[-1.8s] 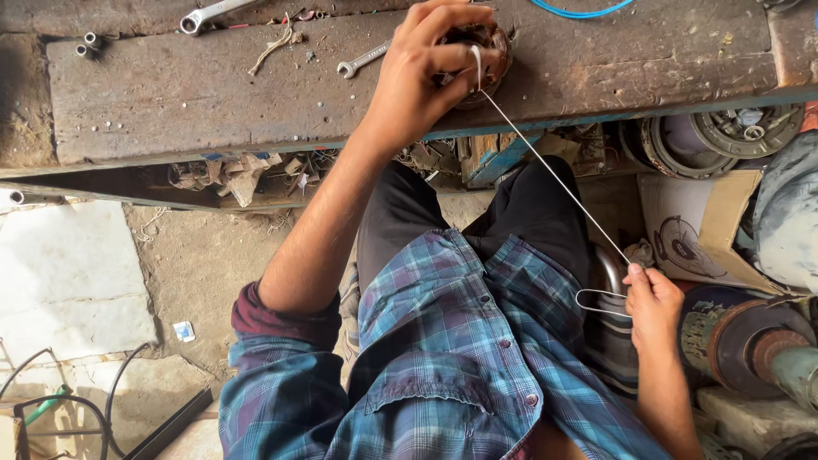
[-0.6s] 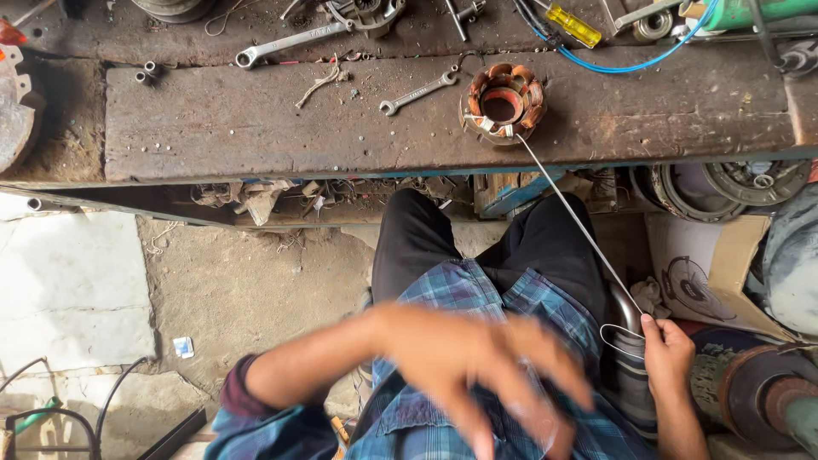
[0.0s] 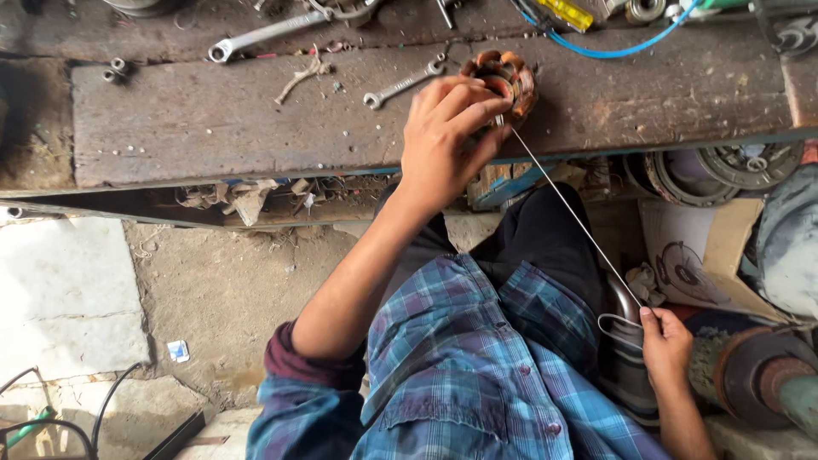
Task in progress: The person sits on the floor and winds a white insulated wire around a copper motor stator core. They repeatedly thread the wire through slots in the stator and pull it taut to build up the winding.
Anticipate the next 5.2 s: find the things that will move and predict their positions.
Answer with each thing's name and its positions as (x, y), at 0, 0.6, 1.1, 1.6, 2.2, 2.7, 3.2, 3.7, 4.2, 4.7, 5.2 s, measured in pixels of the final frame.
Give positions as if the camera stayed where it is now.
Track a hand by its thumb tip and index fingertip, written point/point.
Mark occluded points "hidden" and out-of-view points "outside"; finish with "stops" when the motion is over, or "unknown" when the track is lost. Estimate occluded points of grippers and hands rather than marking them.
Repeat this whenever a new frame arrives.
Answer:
white binding cord with copper wire tip: (578, 218) (605, 238) (564, 238) (567, 240) (562, 234) (568, 219) (457, 234) (456, 205) (427, 224) (435, 230) (450, 225)
left hand: (506, 129)/(509, 101) (496, 131)/(499, 110) (497, 132)/(502, 111) (508, 127)/(503, 113) (501, 130)/(498, 108) (512, 153)/(509, 125) (526, 283)/(536, 279) (494, 274)/(501, 223) (327, 193)/(339, 202) (549, 309)/(543, 267) (410, 198)/(383, 226)
right hand: (644, 310)/(644, 313) (755, 321)/(751, 335) (636, 305)/(638, 317) (656, 321)/(665, 341) (646, 316)/(647, 333) (626, 309)/(623, 309) (581, 303)/(578, 303) (601, 282)/(593, 282) (629, 299)/(622, 296) (556, 288)/(552, 282) (623, 289)/(612, 285)

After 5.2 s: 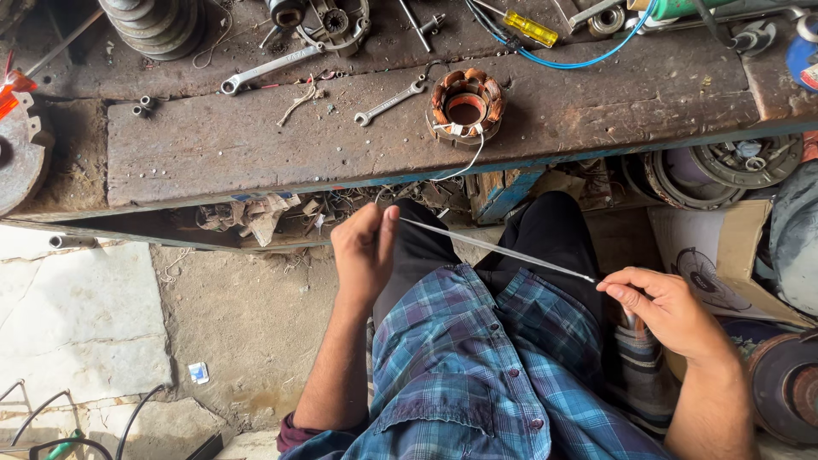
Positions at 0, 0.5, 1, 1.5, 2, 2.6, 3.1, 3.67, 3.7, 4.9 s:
white binding cord with copper wire tip: (441, 231) (494, 258) (502, 253) (382, 237) (389, 233) (384, 232) (386, 232) (394, 233) (395, 233) (427, 207)
left hand: (400, 205)/(377, 232) (488, 149)/(453, 95) (520, 200)/(501, 156) (511, 199)/(512, 189) (492, 195)/(488, 195) (472, 233)/(469, 232) (451, 255)/(449, 254) (459, 259)/(455, 254) (458, 260)/(454, 256) (442, 190)/(445, 192)
right hand: (615, 290)/(604, 287) (644, 235)/(646, 232) (599, 178)/(601, 176) (522, 189)/(525, 178) (523, 95)/(526, 90) (510, 93)/(513, 94) (492, 99)/(488, 95) (479, 100)/(471, 92) (478, 102)/(469, 94) (476, 119)/(476, 116)

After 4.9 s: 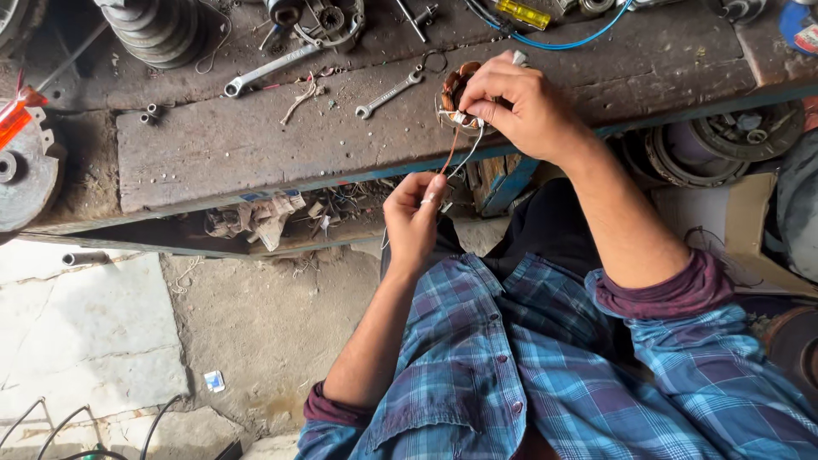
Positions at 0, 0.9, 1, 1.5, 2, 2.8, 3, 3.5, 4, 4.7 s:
white binding cord with copper wire tip: (428, 199) (401, 227) (401, 230) (396, 226) (396, 234) (390, 235) (388, 238) (388, 228) (453, 175) (567, 145)
left hand: (441, 182)/(445, 185) (499, 183)/(483, 141) (495, 182)/(478, 147) (476, 176)/(459, 171) (472, 159)/(462, 159) (470, 156)/(465, 160) (469, 152)/(464, 163) (484, 152)/(469, 157) (482, 150)/(476, 162) (444, 250)/(480, 101)
right hand: (470, 109)/(470, 106) (479, 102)/(481, 101) (481, 97)/(483, 98) (489, 91)/(489, 89) (489, 97)/(488, 96) (498, 96)/(490, 96) (492, 111)/(482, 109) (491, 117)/(482, 99) (483, 146)/(489, 136) (697, 290)/(709, 288)

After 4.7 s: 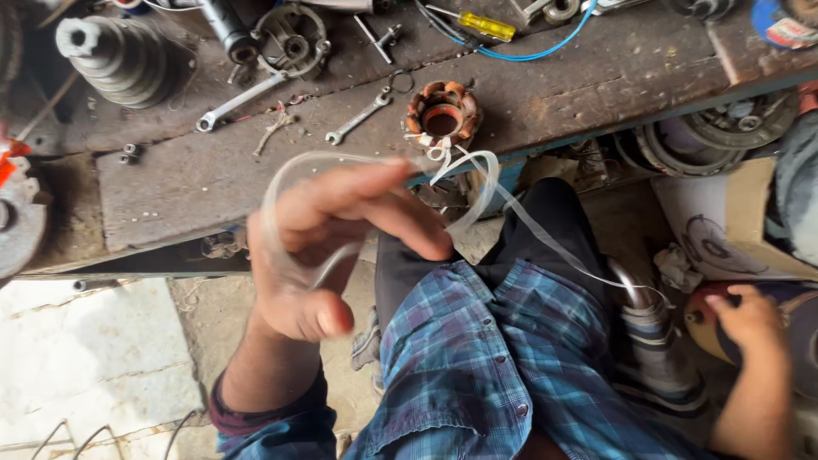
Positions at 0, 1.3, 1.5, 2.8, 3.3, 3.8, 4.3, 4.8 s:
white binding cord with copper wire tip: (486, 192) (559, 217) (550, 220) (531, 191) (535, 199) (541, 198) (557, 204) (559, 210)
left hand: (345, 323)/(404, 141) (544, 48)/(548, 35) (468, 44)/(484, 3) (464, 133)/(467, 136) (493, 197)/(484, 166) (462, 192)/(441, 161) (461, 150)/(457, 125) (461, 151)/(457, 118)
right hand: (701, 279)/(714, 276) (684, 296)/(694, 295) (671, 260)/(695, 251) (603, 238)/(600, 249) (601, 248)/(599, 259) (612, 252)/(610, 262) (653, 263)/(650, 270) (654, 266)/(652, 276)

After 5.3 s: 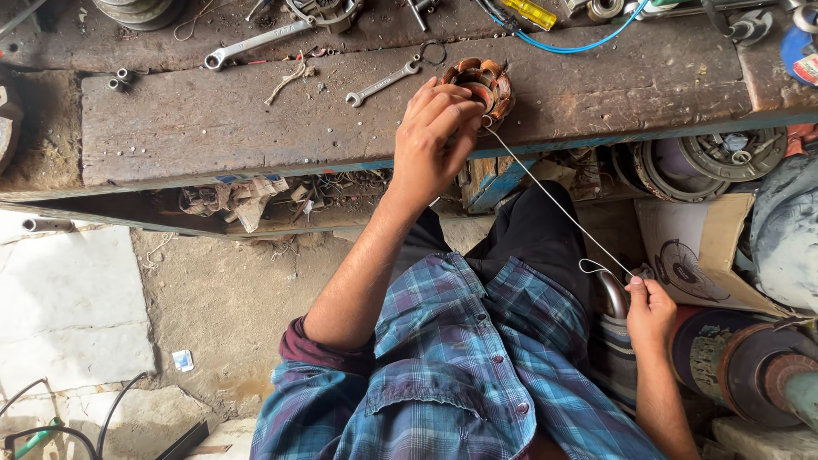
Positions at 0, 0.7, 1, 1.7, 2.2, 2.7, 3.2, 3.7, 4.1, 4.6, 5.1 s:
white binding cord with copper wire tip: (560, 207) (560, 204) (537, 226) (522, 205) (503, 177) (534, 175) (502, 179) (508, 189) (510, 262) (534, 239) (494, 230)
left hand: (477, 124)/(479, 109) (484, 133)/(481, 114) (481, 131)/(477, 120) (477, 133)/(481, 116) (479, 134)/(480, 116) (483, 135)/(481, 119) (485, 137)/(479, 124) (497, 186)/(503, 162) (509, 233)/(488, 228) (487, 233)/(495, 224) (548, 282)/(543, 248)
right hand: (635, 279)/(630, 288) (633, 282)/(630, 288) (604, 249)/(620, 234) (542, 225)/(535, 223) (504, 195)/(507, 206) (559, 199)/(553, 215) (533, 186)/(540, 206) (515, 223)/(510, 229) (545, 289)/(539, 294) (583, 281)/(580, 282) (551, 267)/(552, 273)

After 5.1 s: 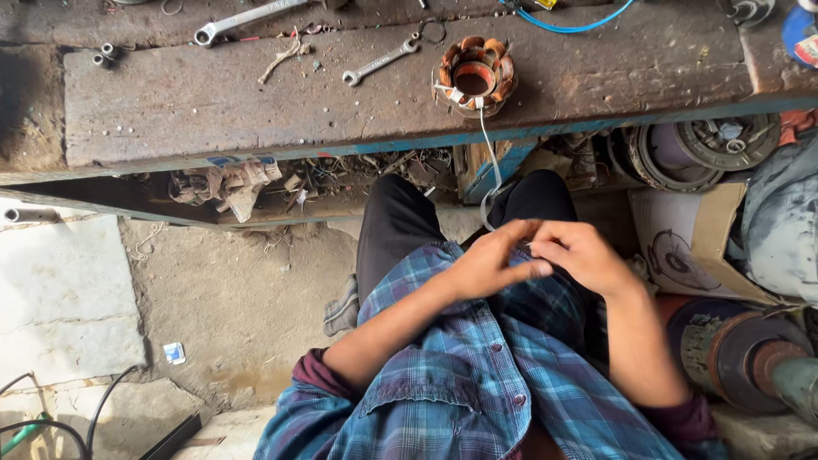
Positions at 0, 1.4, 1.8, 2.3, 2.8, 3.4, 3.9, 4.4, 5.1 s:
white binding cord with copper wire tip: (488, 208) (425, 216) (378, 215) (361, 215) (408, 203) (382, 181) (377, 185) (376, 181) (404, 208)
left hand: (544, 260)/(539, 225) (334, 167)/(329, 180) (524, 236)/(516, 233) (520, 254)/(506, 251) (384, 109)/(367, 104) (335, 30)/(323, 40) (338, 29)/(326, 43) (335, 25)/(325, 40) (518, 187)/(525, 167)
right hand: (546, 245)/(547, 251) (626, 238)/(616, 232) (524, 239)/(521, 224) (554, 142)/(554, 142) (536, 34)/(531, 27) (514, 28)/(507, 32) (496, 32)/(489, 36) (487, 73)/(479, 63) (508, 102)/(517, 73)

